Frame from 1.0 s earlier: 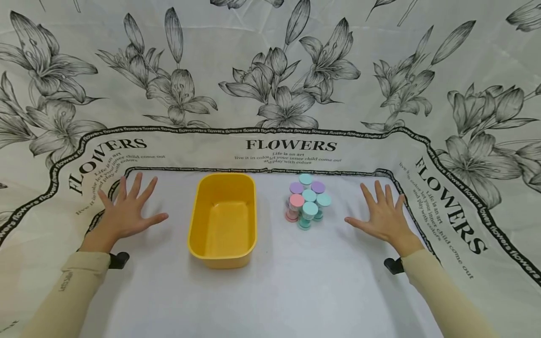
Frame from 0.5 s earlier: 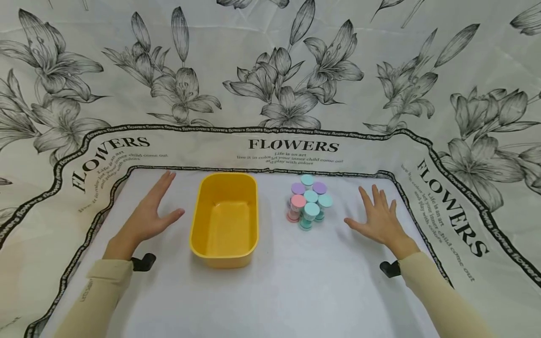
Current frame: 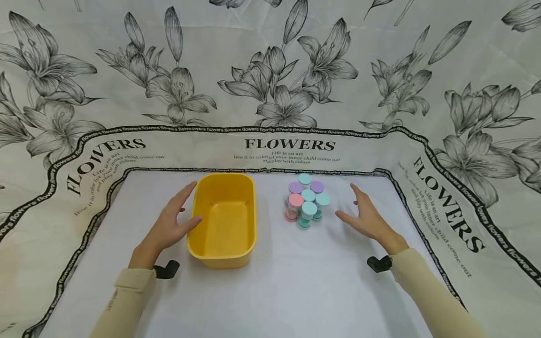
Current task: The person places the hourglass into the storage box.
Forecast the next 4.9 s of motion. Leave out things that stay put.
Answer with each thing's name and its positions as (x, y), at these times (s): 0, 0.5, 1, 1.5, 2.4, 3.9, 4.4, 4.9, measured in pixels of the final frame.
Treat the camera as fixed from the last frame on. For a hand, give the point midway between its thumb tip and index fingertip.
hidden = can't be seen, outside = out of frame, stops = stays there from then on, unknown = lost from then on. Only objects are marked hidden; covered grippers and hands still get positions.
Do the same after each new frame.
mint green hourglass: (320, 207) (320, 207) (320, 207) (320, 206) (345, 192) (237, 176) (226, 188) (220, 198)
left hand: (208, 200) (208, 197) (213, 201) (218, 212) stops
right hand: (352, 197) (338, 199) (331, 197) (329, 200) (353, 184) (243, 169) (232, 182) (226, 193)

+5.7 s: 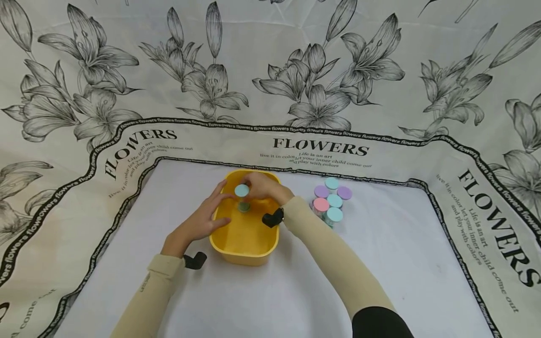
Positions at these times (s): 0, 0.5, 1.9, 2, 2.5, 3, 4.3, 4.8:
right hand: (250, 194) (253, 187) (329, 189) (334, 190) (351, 197) (358, 201) (346, 215) (343, 218)

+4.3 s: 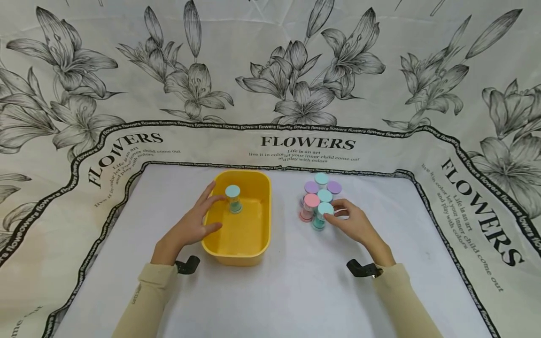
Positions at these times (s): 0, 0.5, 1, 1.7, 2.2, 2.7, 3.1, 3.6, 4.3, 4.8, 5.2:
mint green hourglass: (322, 216) (320, 217) (321, 215) (313, 211) (296, 194) (278, 176) (261, 172) (248, 178) (246, 186) (248, 188) (248, 194)
right hand: (335, 209) (332, 211) (331, 210) (320, 207) (304, 190) (284, 171) (266, 165) (253, 172) (252, 182) (255, 185) (257, 190)

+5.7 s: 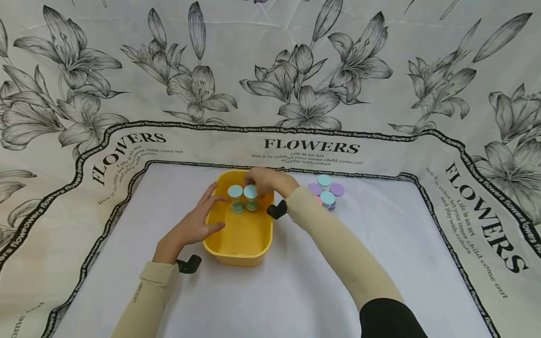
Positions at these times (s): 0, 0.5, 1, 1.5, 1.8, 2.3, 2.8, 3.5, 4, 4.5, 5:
right hand: (261, 194) (262, 194) (262, 194) (262, 189) (258, 186) (272, 183) (316, 189) (363, 191) (357, 192) (349, 194) (346, 195)

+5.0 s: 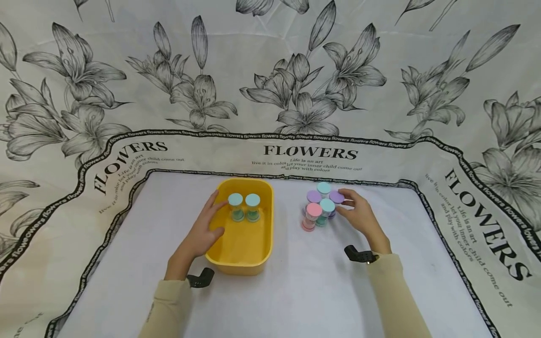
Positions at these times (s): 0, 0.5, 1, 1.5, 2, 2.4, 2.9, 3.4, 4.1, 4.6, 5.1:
purple hourglass: (335, 202) (335, 202) (341, 202) (345, 188) (342, 175) (320, 169) (288, 172) (259, 180) (241, 199) (237, 212) (236, 220)
right hand: (345, 198) (344, 197) (351, 194) (356, 180) (351, 167) (329, 161) (296, 165) (267, 175) (247, 194) (242, 209) (243, 214)

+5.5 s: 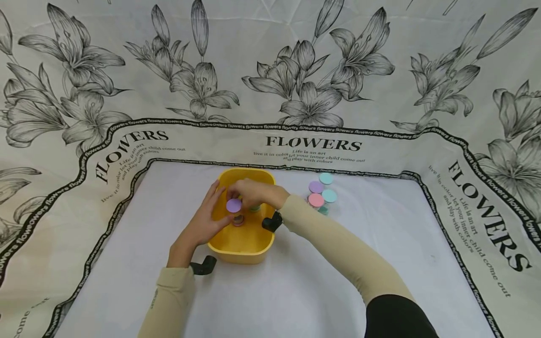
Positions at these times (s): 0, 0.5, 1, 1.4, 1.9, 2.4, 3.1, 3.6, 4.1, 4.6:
mint green hourglass: (327, 203) (327, 203) (327, 203) (327, 203) (327, 203) (327, 203) (327, 203) (324, 203) (326, 205) (339, 196)
right hand: (244, 207) (244, 206) (244, 203) (250, 183) (279, 170) (322, 184) (340, 196) (337, 196) (339, 198) (352, 186)

